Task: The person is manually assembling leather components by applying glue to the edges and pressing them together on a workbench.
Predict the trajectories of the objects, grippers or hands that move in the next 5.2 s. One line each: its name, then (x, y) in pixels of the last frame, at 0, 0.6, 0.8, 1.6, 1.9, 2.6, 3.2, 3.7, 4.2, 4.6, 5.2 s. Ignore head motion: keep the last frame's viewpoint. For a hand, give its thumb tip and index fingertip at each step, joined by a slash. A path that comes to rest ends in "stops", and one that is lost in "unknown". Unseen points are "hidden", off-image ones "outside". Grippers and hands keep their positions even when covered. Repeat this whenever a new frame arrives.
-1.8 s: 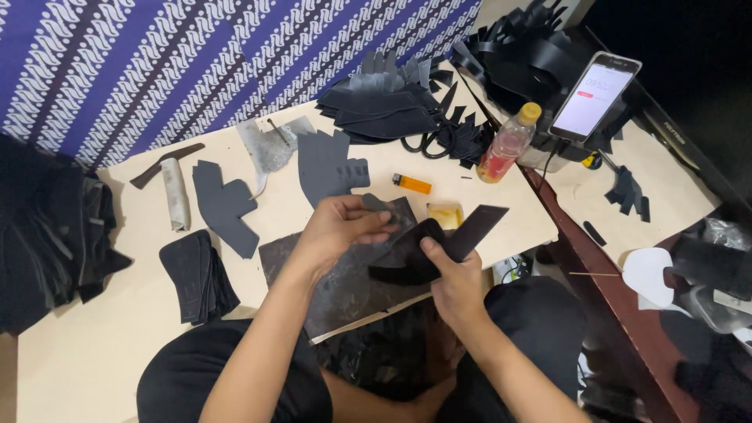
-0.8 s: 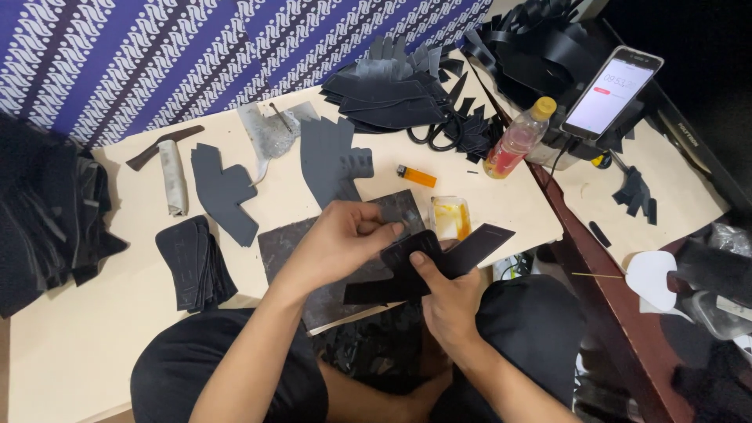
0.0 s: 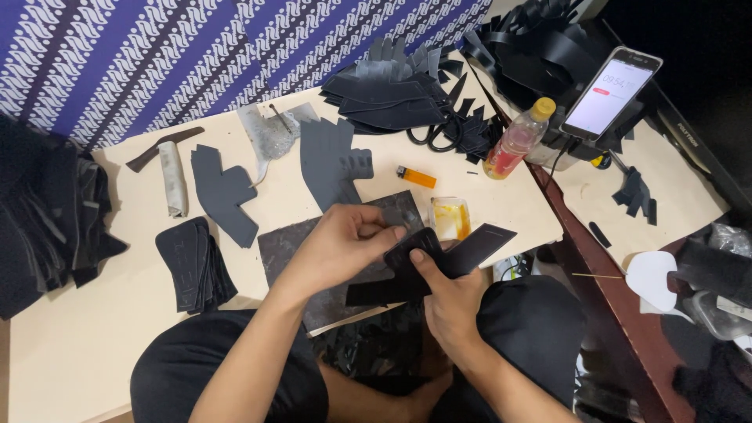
black T-shaped leather piece: (423, 264) (428, 263) (433, 258) (434, 256) (402, 250) (367, 240) (370, 69) (384, 93) stops
black T-shaped leather piece: (329, 160) (329, 160) (329, 160) (329, 160) (329, 160) (329, 160) (329, 160) (329, 160) (329, 160) (330, 168) (425, 214)
small dark leather tab: (394, 217) (396, 215) (406, 211) (407, 214) (380, 198) hidden hidden hidden hidden hidden hidden
left hand: (393, 235)/(394, 244) (405, 241)/(394, 239) (419, 234)/(403, 223) (421, 228)/(409, 232) (396, 221)/(383, 233) (356, 214)/(350, 227) (320, 202)/(314, 207) (387, 232)/(375, 221) (323, 183)/(300, 176) (319, 186)/(291, 175) (415, 231)/(422, 227)
right hand: (409, 245)/(427, 247) (413, 236)/(432, 237) (424, 238)/(440, 237) (428, 234)/(445, 235) (401, 256)/(413, 243) (394, 215)/(386, 224) (399, 73)/(413, 92) (468, 219)/(469, 206) (458, 229)/(458, 217) (450, 230)/(448, 220) (446, 238)/(426, 203)

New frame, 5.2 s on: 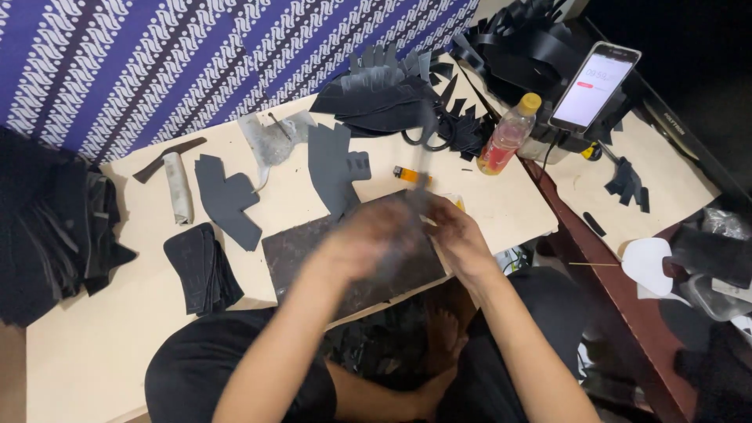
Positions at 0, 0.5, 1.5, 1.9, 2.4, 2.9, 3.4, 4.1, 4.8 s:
black T-shaped leather piece: (415, 200) (495, 219) (464, 226) (462, 225) (447, 243) (433, 251) (427, 248) stops
small dark leather tab: hidden hidden hidden (366, 220) (389, 219) (384, 217) (384, 203) (392, 209) (393, 210)
left hand: (409, 221)/(416, 217) (387, 234)/(377, 225) (372, 227)/(369, 221) (381, 238)/(375, 230) (392, 235)/(382, 229) (393, 229)/(387, 219) (395, 208)/(399, 210) (400, 217)/(397, 225) (397, 219)/(398, 230)
right hand: (437, 224)/(418, 194) (496, 211)/(492, 202) (458, 209)/(462, 209) (458, 212)/(460, 209) (433, 238)/(441, 223) (419, 255)/(432, 234) (417, 230)/(429, 231) stops

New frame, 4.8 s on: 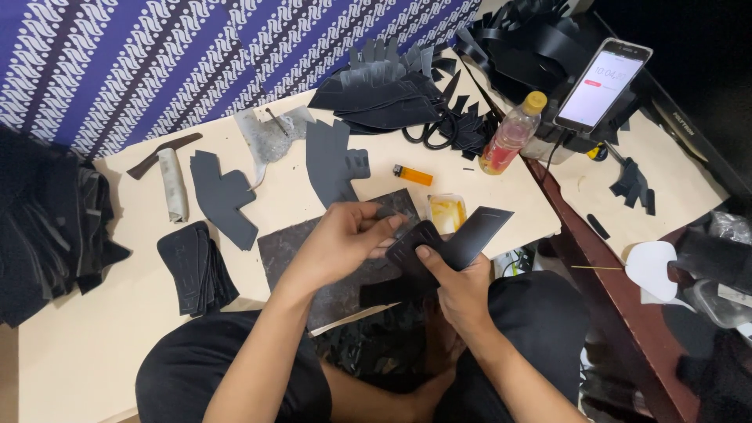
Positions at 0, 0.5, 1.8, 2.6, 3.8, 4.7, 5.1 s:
black T-shaped leather piece: (424, 255) (425, 255) (427, 256) (428, 256) (433, 253) (385, 58) (371, 86)
small dark leather tab: (391, 215) (389, 218) (393, 219) (403, 243) hidden (366, 13) hidden
left hand: (396, 225)/(397, 235) (406, 243)/(400, 223) (413, 234)/(399, 238) (398, 218)/(392, 235) (417, 224)/(402, 235) (308, 215)/(317, 216) (327, 177)/(300, 180)
right hand: (420, 238)/(430, 233) (414, 237)/(427, 234) (413, 235)/(430, 241) (419, 232)/(432, 237) (424, 241)/(438, 242) (384, 65)/(390, 77) (414, 200)/(423, 177)

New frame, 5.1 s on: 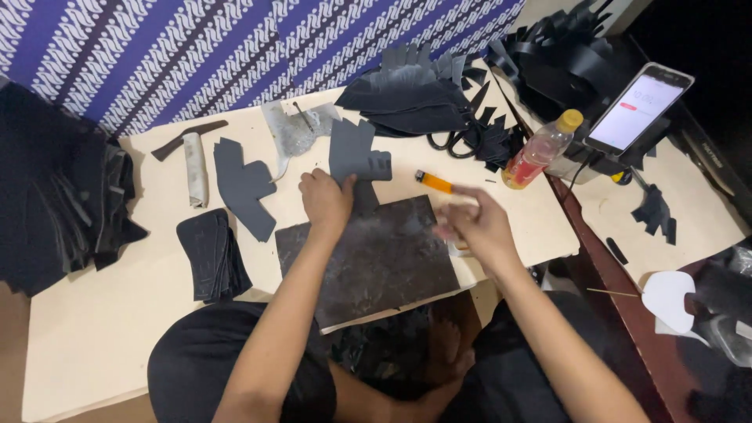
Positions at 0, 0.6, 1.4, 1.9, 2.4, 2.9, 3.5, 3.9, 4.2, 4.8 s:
black T-shaped leather piece: (355, 161) (348, 165) (525, 231) (490, 245) (459, 258) (461, 255) (463, 254) (463, 255) (459, 257) (418, 244)
small dark leather tab: hidden hidden hidden (396, 196) (411, 212) (417, 212) (418, 212) (418, 216) (414, 216) (400, 115)
left hand: (351, 178)/(324, 178) (336, 153)/(324, 145) (410, 230)/(403, 219) (414, 205)/(409, 196) (428, 218)/(429, 217) (433, 223)/(435, 221) (435, 220)/(439, 220) (440, 240)/(435, 220) (434, 242)/(426, 216) (400, 217)/(375, 174)
right hand: (443, 210)/(452, 187) (456, 221)/(452, 213) (528, 213)/(523, 212) (479, 231)/(483, 228) (439, 240)/(452, 247) (445, 238)/(457, 241) (446, 237)/(456, 239) (442, 238)/(453, 244) (437, 242)/(450, 249) (419, 242)/(422, 242)

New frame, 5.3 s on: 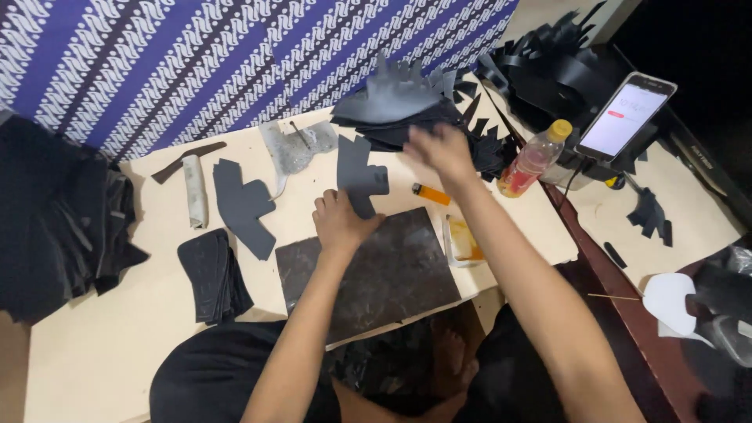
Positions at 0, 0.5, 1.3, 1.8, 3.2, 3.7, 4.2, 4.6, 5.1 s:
black T-shaped leather piece: (358, 176) (353, 208) (521, 227) (486, 240) (447, 263) (446, 261) (445, 260) (454, 256) (461, 251)
small dark leather tab: hidden hidden hidden (393, 205) (400, 217) (400, 217) (405, 219) (413, 212) (430, 205)
left hand: (382, 219)/(348, 202) (347, 197)/(347, 204) (418, 243)/(409, 237) (408, 210)/(402, 207) (408, 227)/(407, 233) (408, 230)/(405, 234) (417, 249)/(413, 235) (427, 240)/(413, 237) (426, 202)/(431, 224)
right hand: (409, 125)/(434, 127) (461, 215)/(459, 204) (509, 215)/(508, 221) (467, 221)/(473, 224) (425, 244)/(440, 242) (421, 244)/(438, 244) (422, 243)/(438, 250) (435, 238)/(447, 248) (448, 230)/(457, 238)

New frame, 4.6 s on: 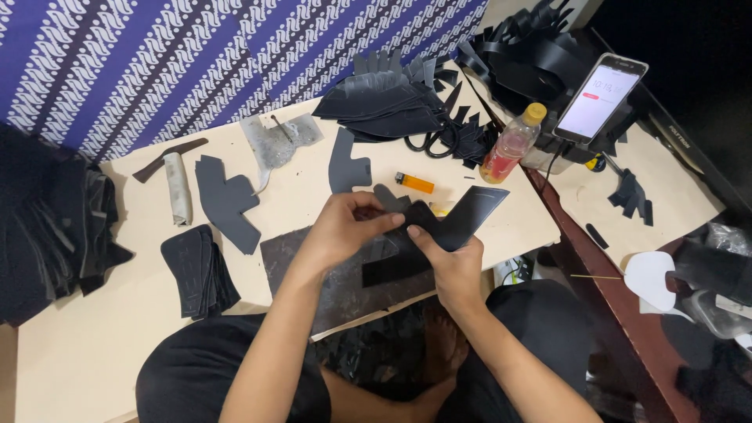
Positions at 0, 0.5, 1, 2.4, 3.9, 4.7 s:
black T-shaped leather piece: (424, 236) (430, 231) (428, 231) (372, 100) stops
black T-shaped leather piece: (345, 168) (345, 168) (345, 168) (334, 169) (414, 249) (380, 276)
small dark leather tab: (385, 196) (399, 188) (397, 188) hidden hidden hidden
left hand: (400, 223)/(387, 221) (396, 185)/(404, 208) (398, 191)/(402, 200) (336, 192)/(325, 192) (360, 205)/(360, 198) (361, 219)/(349, 232)
right hand: (405, 219)/(418, 229) (418, 211)/(427, 219) (413, 213)/(424, 218) (417, 206)/(414, 201) (411, 222)/(421, 219) (394, 266)/(405, 253)

